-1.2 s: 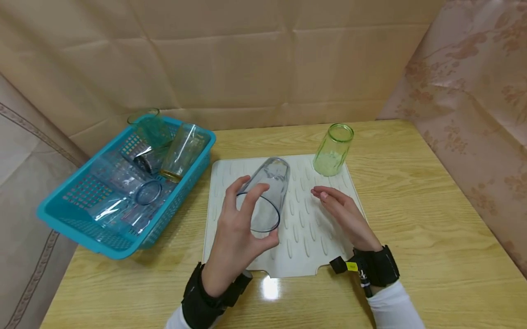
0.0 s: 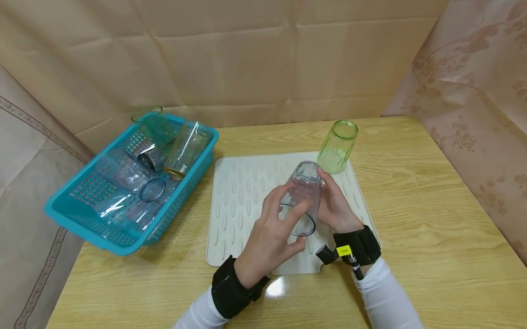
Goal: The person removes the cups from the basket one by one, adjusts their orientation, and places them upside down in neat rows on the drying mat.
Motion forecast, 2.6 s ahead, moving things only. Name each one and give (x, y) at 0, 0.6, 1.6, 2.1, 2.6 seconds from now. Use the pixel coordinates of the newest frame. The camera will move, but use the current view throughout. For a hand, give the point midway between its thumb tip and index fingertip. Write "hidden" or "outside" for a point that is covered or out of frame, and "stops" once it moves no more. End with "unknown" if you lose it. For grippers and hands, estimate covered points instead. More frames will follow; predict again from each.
blue translucent cup: (301, 197) (301, 204) (287, 193) (285, 174) hidden
left hand: (307, 219) (300, 225) (238, 189) (231, 186) unknown
right hand: (308, 170) (308, 172) (292, 170) (287, 155) unknown

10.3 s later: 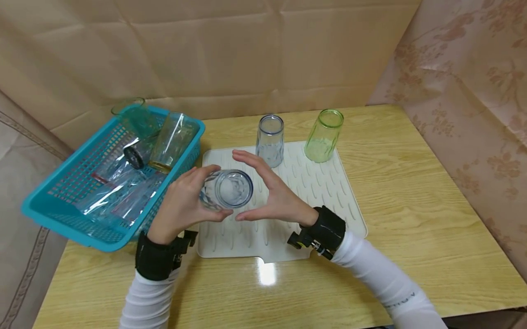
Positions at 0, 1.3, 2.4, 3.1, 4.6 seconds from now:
blue translucent cup: (225, 189) (219, 199) (224, 167) (220, 149) (215, 149)
left hand: (225, 190) (220, 199) (212, 218) (202, 233) (189, 231)
right hand: (236, 187) (214, 200) (218, 162) (214, 141) (209, 138)

